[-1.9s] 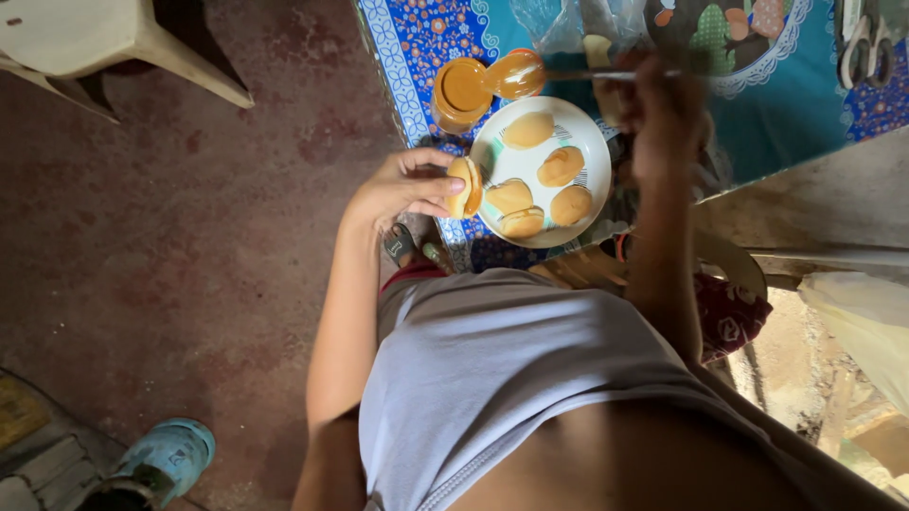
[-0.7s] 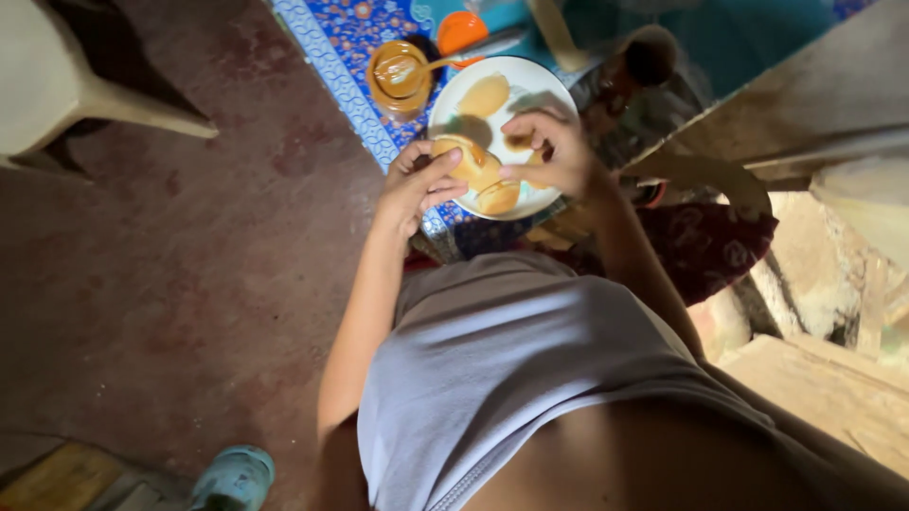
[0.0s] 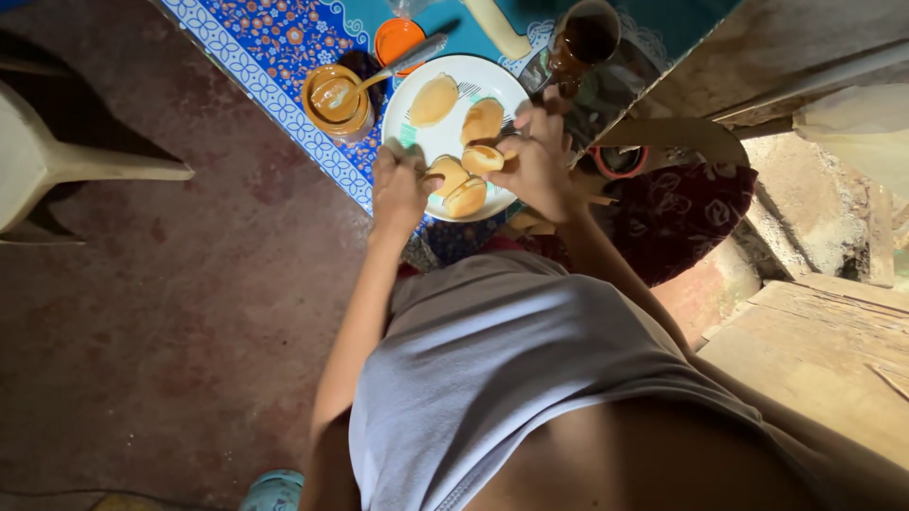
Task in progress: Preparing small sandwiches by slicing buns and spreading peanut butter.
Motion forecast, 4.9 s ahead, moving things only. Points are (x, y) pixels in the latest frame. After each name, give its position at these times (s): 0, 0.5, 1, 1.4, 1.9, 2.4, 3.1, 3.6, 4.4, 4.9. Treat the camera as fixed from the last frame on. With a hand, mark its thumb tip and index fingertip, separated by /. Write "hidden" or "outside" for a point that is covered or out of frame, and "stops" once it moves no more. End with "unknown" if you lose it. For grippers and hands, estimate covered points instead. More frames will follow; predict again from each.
metal spoon: (384, 72) (384, 72) (384, 72) (384, 72) (384, 72) (384, 72) (384, 72) (354, 90) (354, 95) (385, 72)
oval sliced bun: (433, 99) (433, 99) (433, 99) (445, 109) (437, 126) (419, 166) (367, 198) (335, 187) (322, 172) (320, 155)
left hand: (440, 184)/(423, 169) (445, 204)/(431, 180) (445, 200)/(421, 147) (441, 130)/(441, 97) (439, 147)/(417, 115) (407, 181)/(398, 163) (348, 207)/(334, 196) (312, 195)/(307, 198) (292, 182)/(296, 184) (289, 164)/(295, 166)
right hand: (486, 182)/(501, 158) (485, 179)/(503, 154) (488, 174)/(510, 130) (495, 167)/(517, 129) (476, 149)/(485, 115) (425, 163)/(415, 140) (427, 126)/(419, 99) (355, 83)/(350, 97) (349, 78)/(346, 91) (423, 31)/(404, 54)

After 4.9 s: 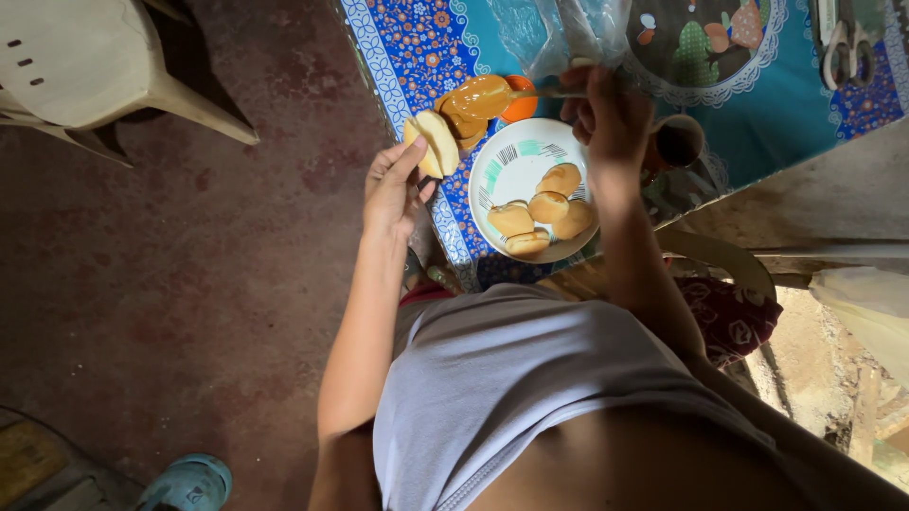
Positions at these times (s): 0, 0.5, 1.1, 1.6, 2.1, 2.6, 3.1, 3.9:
metal spoon: (537, 94) (499, 122) (499, 143) (471, 160) (472, 171) (483, 178) (537, 122) (528, 138)
left hand: (419, 141)/(419, 145) (425, 131)/(423, 137) (406, 125)/(420, 121) (403, 121)/(416, 119) (406, 121)/(420, 121) (391, 123)/(404, 120) (400, 128)/(416, 134) (412, 137)/(428, 135)
right hand: (599, 71)/(569, 84) (532, 100)/(514, 113) (536, 172)/(505, 152) (493, 222)/(475, 201) (503, 230)/(478, 210) (526, 232)/(499, 213) (605, 133)/(578, 125) (585, 166)/(582, 178)

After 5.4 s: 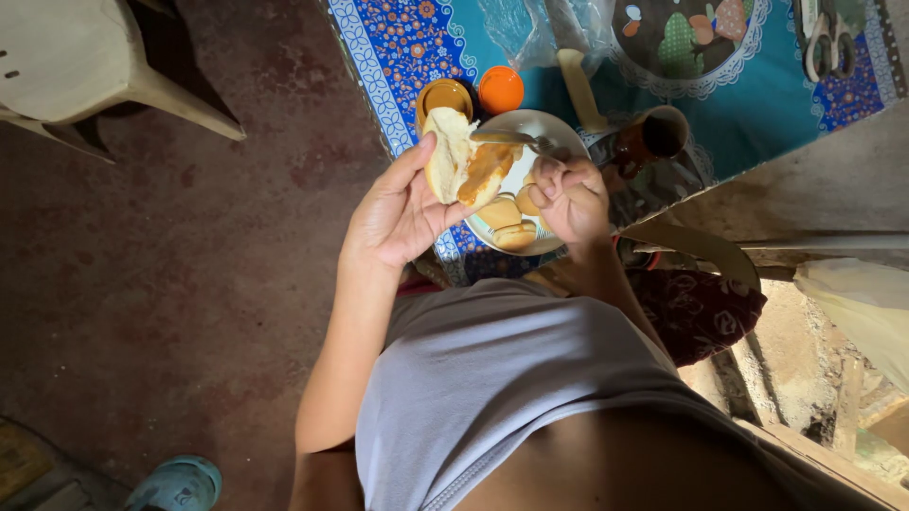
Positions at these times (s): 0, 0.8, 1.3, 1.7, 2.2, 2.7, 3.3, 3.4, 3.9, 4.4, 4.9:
metal spoon: (537, 146) (569, 116) (606, 150) (603, 163) (599, 175) (590, 177) (574, 164) (577, 162) (571, 164) (563, 165) (574, 191)
oval sliced bun: (466, 160) (458, 156) (501, 178) (492, 175) (494, 171) (492, 173) (489, 182) stops
left hand: (425, 142)/(459, 131) (441, 144)/(439, 146) (511, 201)/(519, 169) (530, 194)/(500, 151) (517, 193)/(513, 124) (513, 192)/(521, 133) (530, 211)/(540, 159) (531, 207)/(539, 158) (528, 205)/(536, 159) (527, 206)/(536, 163) (484, 207)/(479, 171)
right hand: (567, 179)/(572, 169) (658, 138)/(632, 135) (713, 175)/(665, 164) (713, 194)/(671, 184) (706, 199)/(667, 191) (694, 196)/(657, 191) (639, 181)/(623, 172) (634, 183)/(621, 174) (622, 194)/(609, 183) (600, 185)/(614, 167) (502, 114)/(531, 82)

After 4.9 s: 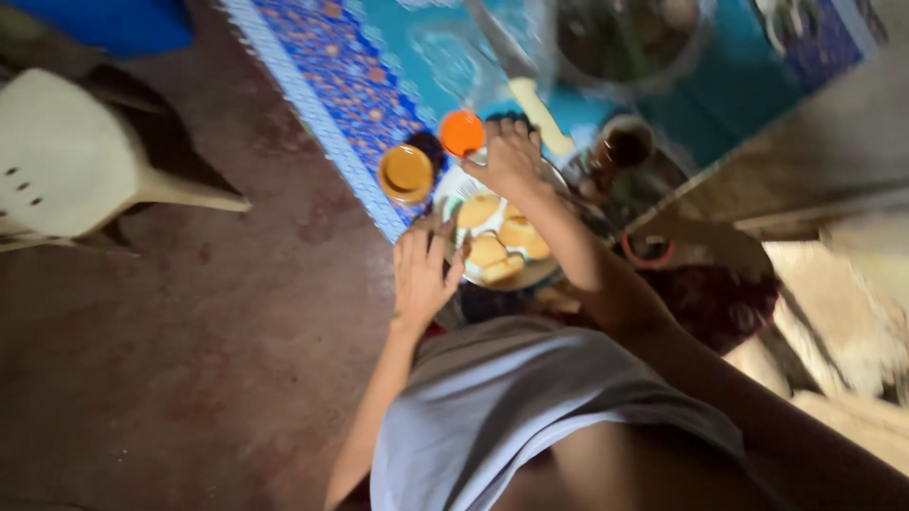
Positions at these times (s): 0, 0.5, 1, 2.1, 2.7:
orange jar lid: (462, 132) (448, 143) (385, 179) (384, 217) (379, 210)
left hand: (460, 253)/(447, 222) (419, 234)/(346, 203) (423, 227)/(367, 197) stops
right hand: (464, 160)/(484, 124) (437, 169)/(454, 100) (388, 207)/(402, 119) (404, 230)/(354, 177) (378, 239)/(366, 157)

